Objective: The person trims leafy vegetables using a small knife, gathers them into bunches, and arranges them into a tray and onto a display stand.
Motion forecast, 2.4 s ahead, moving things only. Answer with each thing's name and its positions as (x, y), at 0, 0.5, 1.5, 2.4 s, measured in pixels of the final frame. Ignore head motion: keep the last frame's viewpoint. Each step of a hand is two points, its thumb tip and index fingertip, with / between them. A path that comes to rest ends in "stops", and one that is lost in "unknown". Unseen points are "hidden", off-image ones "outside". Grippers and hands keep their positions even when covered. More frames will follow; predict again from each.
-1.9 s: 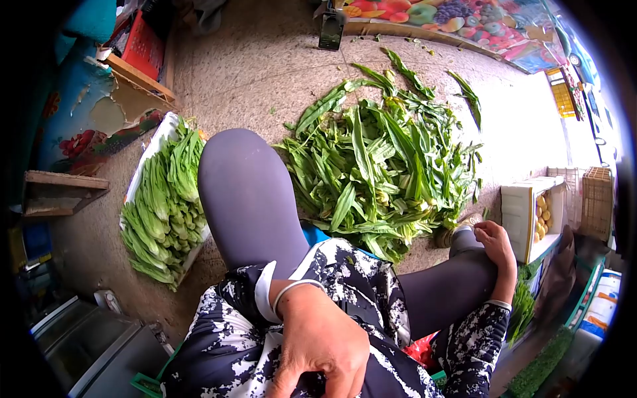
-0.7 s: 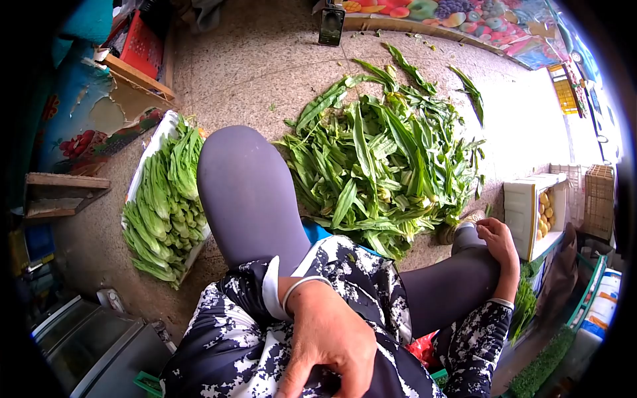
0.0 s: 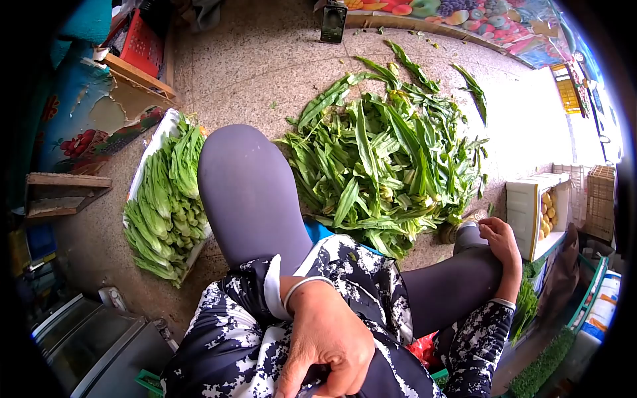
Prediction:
left hand: (273, 396)/(311, 395) outside/(309, 397) (286, 151)/(267, 145) (276, 161)/(270, 147)

